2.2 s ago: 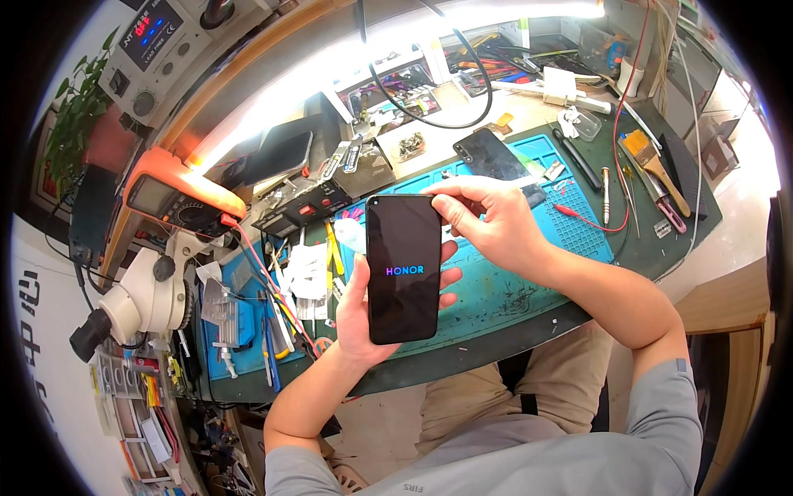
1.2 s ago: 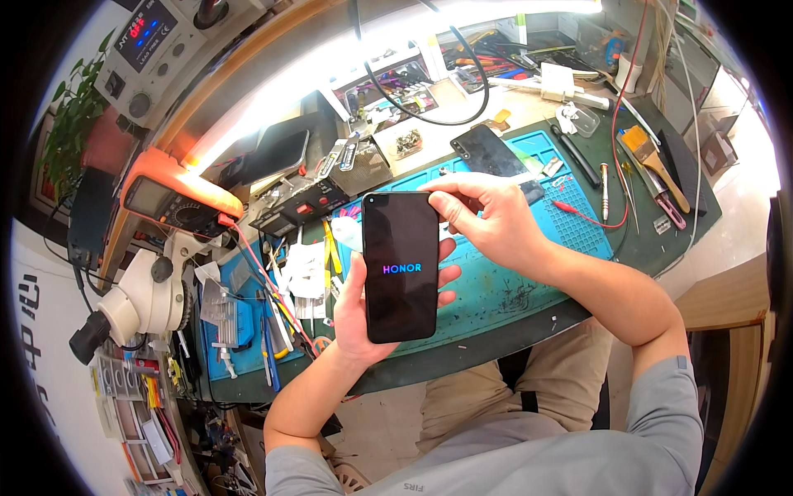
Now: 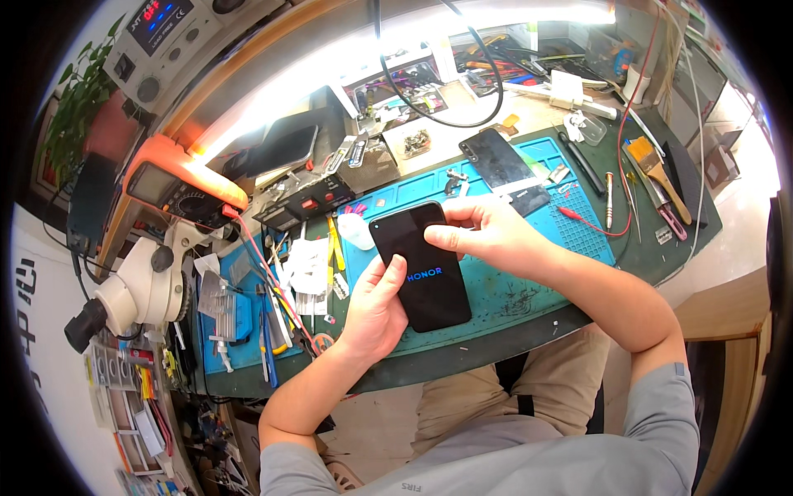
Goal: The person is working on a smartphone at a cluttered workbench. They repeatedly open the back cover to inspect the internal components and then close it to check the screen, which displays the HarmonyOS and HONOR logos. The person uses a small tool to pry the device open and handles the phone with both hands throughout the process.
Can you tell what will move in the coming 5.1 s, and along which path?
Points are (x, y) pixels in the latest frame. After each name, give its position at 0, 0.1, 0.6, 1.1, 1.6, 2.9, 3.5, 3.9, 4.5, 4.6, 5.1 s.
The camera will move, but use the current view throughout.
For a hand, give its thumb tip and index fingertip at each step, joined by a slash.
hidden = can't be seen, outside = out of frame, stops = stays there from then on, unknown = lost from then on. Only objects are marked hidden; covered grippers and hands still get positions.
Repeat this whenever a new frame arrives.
black HONOR smartphone: (421, 268) (423, 268) (423, 267) (401, 258) (417, 269) (427, 276) (415, 270) (412, 254) (383, 248) stops
left hand: (396, 256)/(415, 239) (397, 256)/(417, 240) (397, 257)/(402, 231) (371, 271)/(366, 239) (391, 275)/(386, 243) (402, 273)/(399, 240) (380, 261)/(382, 232) (353, 247)/(410, 231) (323, 253)/(420, 239) (322, 252)/(419, 238) (332, 242)/(420, 230)
right hand: (428, 235)/(419, 236) (429, 234)/(419, 237) (430, 231)/(423, 239) (427, 278)/(415, 260) (429, 269)/(415, 255) (427, 249)/(427, 254) (430, 232)/(416, 237) (437, 217)/(419, 225) (460, 174)/(439, 180) (461, 177)/(441, 170) (438, 231)/(432, 221)

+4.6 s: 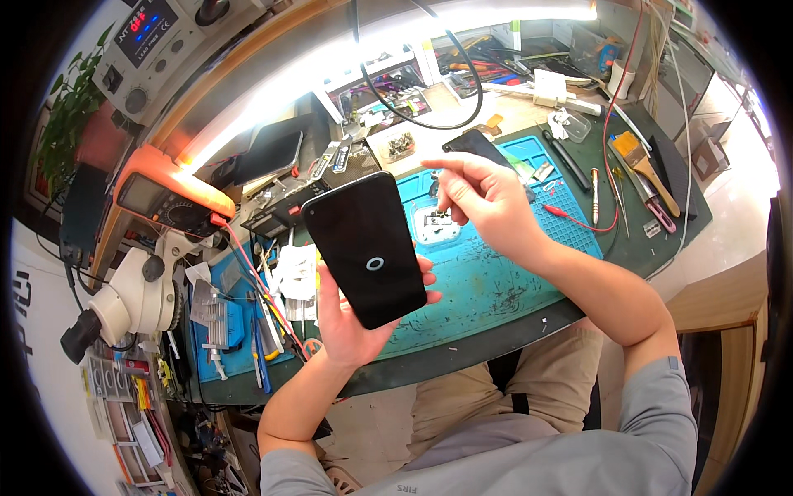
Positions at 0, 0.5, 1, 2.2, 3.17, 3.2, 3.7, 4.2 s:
left hand: (308, 257)/(404, 241) (318, 247)/(405, 233) (327, 247)/(409, 234) stops
right hand: (443, 179)/(423, 173) (422, 233)/(416, 223) (421, 237)/(424, 232) unknown

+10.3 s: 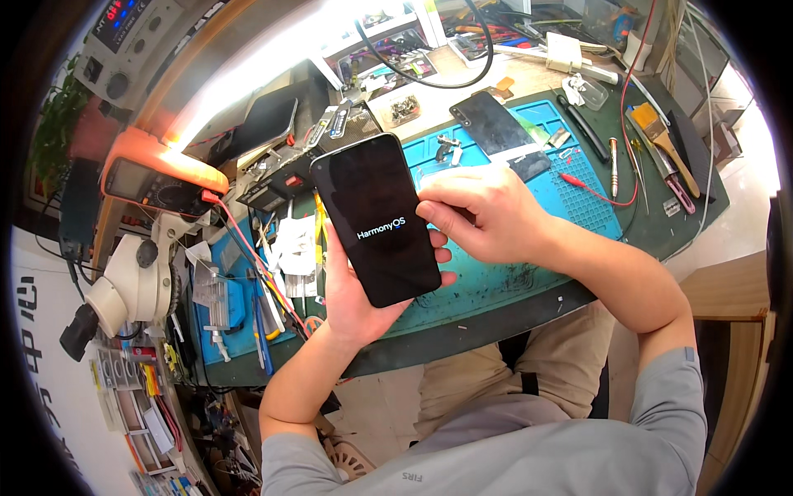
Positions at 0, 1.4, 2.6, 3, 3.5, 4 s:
black HONOR smartphone: (377, 221) (381, 222) (393, 220) (395, 224) (398, 219) (395, 236)
left hand: (321, 219)/(418, 205) (323, 223)/(417, 204) (336, 220)/(424, 205) (353, 220)/(427, 207) (353, 216)/(426, 202) (373, 238)/(416, 218)
right hand: (424, 211)/(433, 210) (428, 209)/(439, 213) (433, 209)/(432, 207) (434, 216)/(431, 208) (434, 210)/(432, 204) (432, 197)/(428, 191)

